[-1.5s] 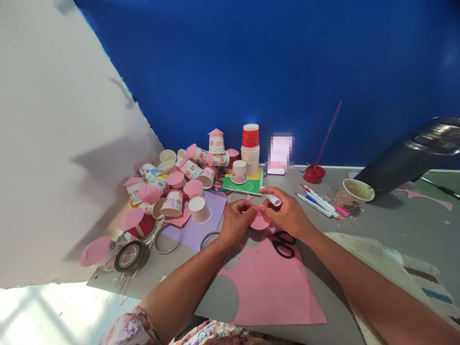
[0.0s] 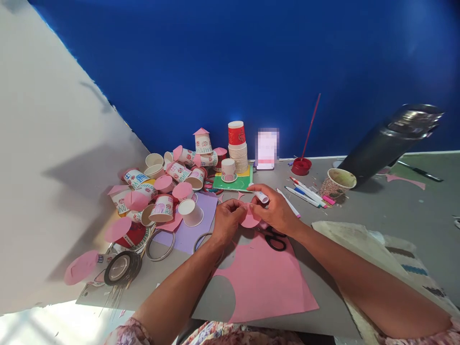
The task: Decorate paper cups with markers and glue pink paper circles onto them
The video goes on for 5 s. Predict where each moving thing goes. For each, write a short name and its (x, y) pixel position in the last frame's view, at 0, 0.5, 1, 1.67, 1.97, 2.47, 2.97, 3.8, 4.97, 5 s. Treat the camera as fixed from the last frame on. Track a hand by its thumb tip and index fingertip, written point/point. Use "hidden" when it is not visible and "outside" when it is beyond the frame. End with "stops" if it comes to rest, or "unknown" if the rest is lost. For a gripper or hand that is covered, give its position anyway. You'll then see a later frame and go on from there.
pink paper circle: (249, 218) (250, 217) (250, 216) (248, 212) (248, 210) (246, 212) (242, 208) (243, 207) (245, 211) (246, 211)
white glue tube: (261, 196) (260, 198) (261, 195) (260, 195) (263, 198) (259, 201) (253, 208) (250, 210) (253, 204) (254, 204)
left hand: (247, 209)/(245, 212) (246, 209)/(245, 213) (249, 205)/(247, 211) (245, 202)/(245, 206) (244, 198)/(247, 203) (238, 194)/(253, 200) (232, 192)/(249, 197) (232, 190)/(250, 198) unknown
right hand: (251, 206)/(246, 192) (252, 206)/(245, 192) (252, 204)/(248, 192) (253, 196)/(249, 193) (251, 198)/(251, 202) (249, 203)/(243, 195) (247, 208)/(242, 206) (244, 211)/(240, 209) (247, 204)/(245, 201) (246, 204)/(245, 201)

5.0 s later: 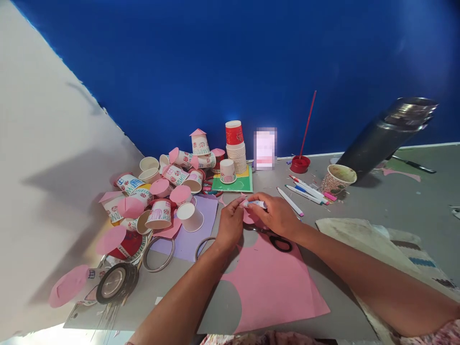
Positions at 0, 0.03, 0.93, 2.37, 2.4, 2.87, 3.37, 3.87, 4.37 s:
white glue tube: (256, 204) (256, 204) (250, 206) (250, 208) (250, 208) (252, 208) (255, 207) (246, 204) hidden

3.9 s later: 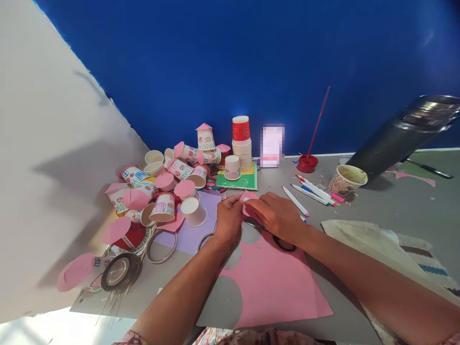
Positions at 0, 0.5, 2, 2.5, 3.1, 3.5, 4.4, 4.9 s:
pink paper circle: (248, 204) (250, 202) (252, 207) (255, 218) (262, 217) stops
white glue tube: (250, 201) hidden (270, 186) (269, 186) (271, 183) (279, 176) (274, 191) (278, 183)
white printed paper cup: (232, 168) (232, 168) (232, 168) (232, 168) (230, 166) (237, 178) (247, 196) (255, 202)
left hand: (246, 203)/(252, 198) (249, 206)/(255, 196) (245, 210)/(250, 199) (247, 197)/(246, 186) (240, 171)/(225, 163) (238, 177)/(238, 174) (245, 209)/(249, 188) (249, 215)/(258, 193)
right hand: (252, 207)/(247, 204) (254, 205)/(250, 202) (264, 188)/(264, 185) (263, 186)/(264, 188) (266, 181)/(267, 183) (276, 174)/(275, 177) (262, 196)/(262, 193) (269, 184)/(270, 187)

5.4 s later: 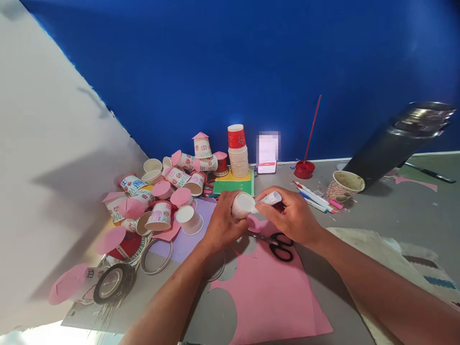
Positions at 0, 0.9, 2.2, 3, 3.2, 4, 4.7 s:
white glue tube: (270, 199) (275, 197) (275, 195) (271, 197) (270, 203) (282, 192) (266, 189)
white printed paper cup: (243, 206) (245, 210) (258, 225) (254, 216) (252, 217) (254, 214) (224, 196)
left hand: (240, 219)/(245, 197) (249, 223)/(250, 202) (249, 236)/(264, 220) (252, 228)/(259, 211) (254, 230)/(260, 209) (250, 226)/(258, 205) (235, 201)/(224, 190)
right hand: (260, 203)/(259, 204) (265, 199)/(265, 202) (267, 199)/(269, 204) (260, 199)/(260, 201) (260, 206)/(260, 209) (270, 192)/(278, 200) (262, 191)/(259, 194)

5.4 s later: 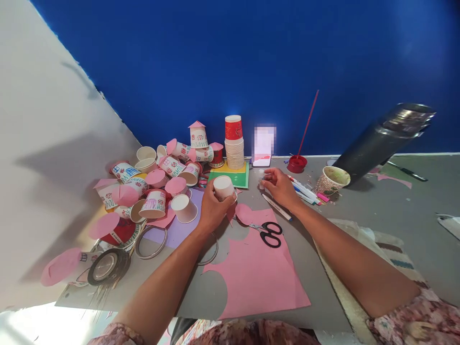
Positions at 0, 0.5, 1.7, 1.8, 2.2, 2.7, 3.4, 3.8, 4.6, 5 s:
pink paper circle: (244, 214) (244, 214) (247, 201) (252, 192) (245, 191) (242, 194) (240, 196) stops
white printed paper cup: (224, 189) (224, 189) (222, 189) (227, 192) (242, 202) (240, 204) (240, 208) stops
left hand: (234, 196)/(225, 184) (235, 196)/(225, 182) (231, 196)/(222, 182) (234, 202)/(227, 184) (245, 211)/(242, 185) (246, 209)/(235, 178) (232, 192)/(232, 184) (233, 191)/(229, 187) (235, 191)/(230, 188) (238, 186)/(232, 183)
right hand: (262, 182)/(261, 174) (266, 184)/(264, 179) (251, 204)/(259, 207) (261, 193)/(270, 198) (254, 191)/(262, 193) (251, 196)/(260, 197) (249, 193)/(247, 184) (240, 202)/(239, 189) stops

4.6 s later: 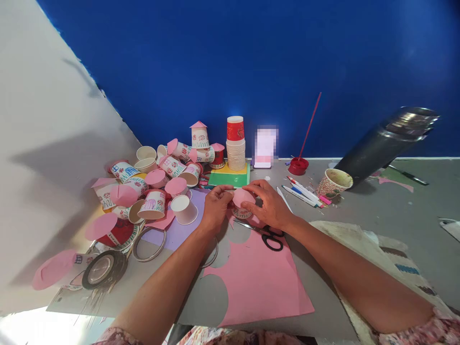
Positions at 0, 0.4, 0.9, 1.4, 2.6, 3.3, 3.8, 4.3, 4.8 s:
left hand: (237, 192)/(232, 189) (240, 187)/(233, 184) (241, 188)/(232, 185) (241, 188)/(233, 187) (238, 186)/(234, 187) (239, 199)/(242, 186) (238, 198)/(242, 188) (238, 197)/(242, 192) (243, 213)/(242, 182)
right hand: (242, 203)/(240, 190) (243, 203)/(240, 190) (243, 203)/(240, 190) (251, 196)/(249, 186) (247, 200)/(243, 188) (249, 198)/(245, 186) (249, 200)/(246, 191) (249, 203)/(246, 191) (261, 184)/(259, 188)

